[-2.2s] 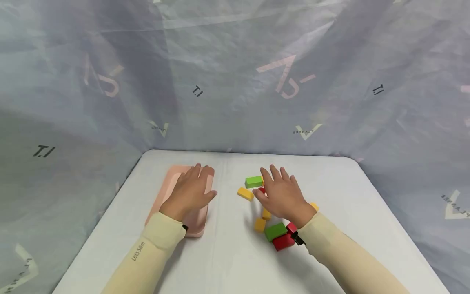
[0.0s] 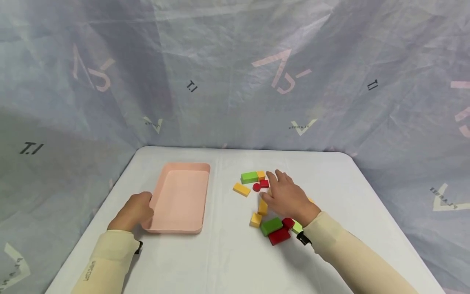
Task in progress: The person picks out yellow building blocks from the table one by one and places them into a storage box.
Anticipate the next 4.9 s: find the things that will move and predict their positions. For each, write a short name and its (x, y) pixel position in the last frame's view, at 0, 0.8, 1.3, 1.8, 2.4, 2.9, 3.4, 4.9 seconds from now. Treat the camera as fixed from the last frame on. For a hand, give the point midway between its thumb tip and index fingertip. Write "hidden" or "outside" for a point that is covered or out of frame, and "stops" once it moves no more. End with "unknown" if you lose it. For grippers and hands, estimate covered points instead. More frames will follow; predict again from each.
pink plastic tray: (179, 198) (191, 204) (193, 209) stops
left hand: (149, 209) (160, 216) (163, 222) (165, 222) (164, 220) (166, 219) (169, 211) (166, 209)
right hand: (266, 184) (265, 184) (266, 190) (264, 195) (260, 201) (259, 205) (256, 212) (254, 219)

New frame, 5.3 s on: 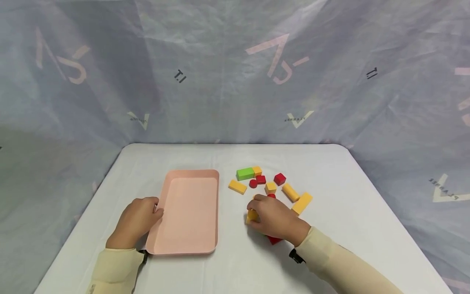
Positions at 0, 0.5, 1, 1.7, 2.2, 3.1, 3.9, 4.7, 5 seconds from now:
yellow cube block: (252, 215) (247, 212) (237, 209) (227, 210) (218, 209) (211, 213) (206, 222) stops
right hand: (250, 219) (245, 215) (234, 211) (225, 213) (216, 211) (209, 215) (206, 225) (206, 225) (209, 217)

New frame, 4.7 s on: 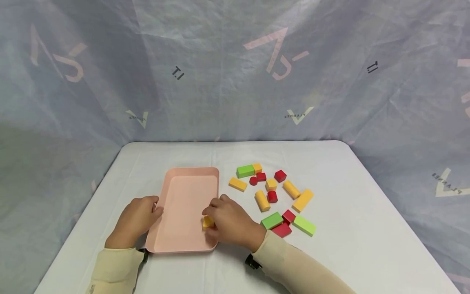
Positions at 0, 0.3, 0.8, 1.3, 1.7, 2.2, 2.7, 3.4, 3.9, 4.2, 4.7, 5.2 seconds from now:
yellow cylinder block: (262, 201) (262, 201) hidden hidden hidden hidden hidden hidden (257, 195) (254, 192) (251, 187) (236, 190)
right hand: (207, 223) (209, 215) (225, 199) (240, 192) (250, 192) (254, 194) (256, 197) (259, 203) (260, 201) (256, 194) (249, 186) (234, 190)

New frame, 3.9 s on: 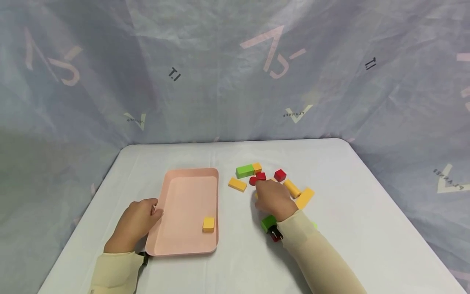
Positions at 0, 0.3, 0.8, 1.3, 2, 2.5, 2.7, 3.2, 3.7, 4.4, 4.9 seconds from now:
yellow cylinder block: (256, 195) (254, 192) (249, 187) (235, 191) (227, 197) (222, 201) (220, 203) (217, 206) (216, 209) (213, 211) (200, 212)
right hand: (260, 201) (255, 194) (248, 186) (233, 191) (225, 196) (220, 201) (218, 203) (213, 206) (213, 208) stops

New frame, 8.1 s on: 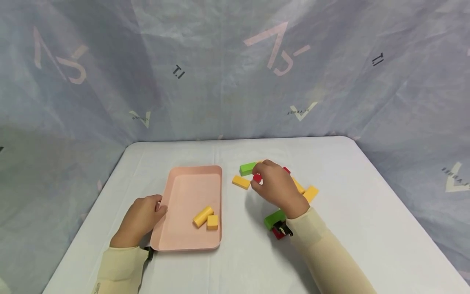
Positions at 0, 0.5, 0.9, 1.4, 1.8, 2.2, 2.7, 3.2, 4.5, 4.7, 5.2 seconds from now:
right hand: (255, 179) (257, 178) (256, 179) (258, 179) (262, 179) (269, 179) (272, 179) (271, 181) stops

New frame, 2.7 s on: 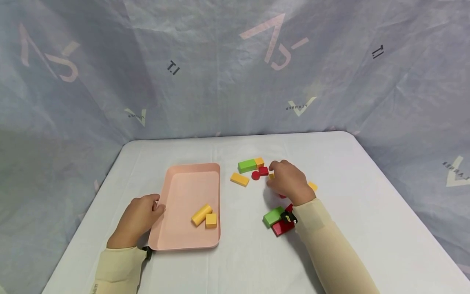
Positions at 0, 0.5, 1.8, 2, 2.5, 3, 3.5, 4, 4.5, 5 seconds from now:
yellow cube block: (272, 177) (272, 177) (270, 178) (270, 178) (268, 179) (268, 178) (268, 176) (269, 175) (265, 172) (261, 170)
right hand: (270, 177) (270, 178) (268, 181) (269, 182) (268, 181) (269, 179) (268, 178) (267, 177) (264, 172) (258, 172)

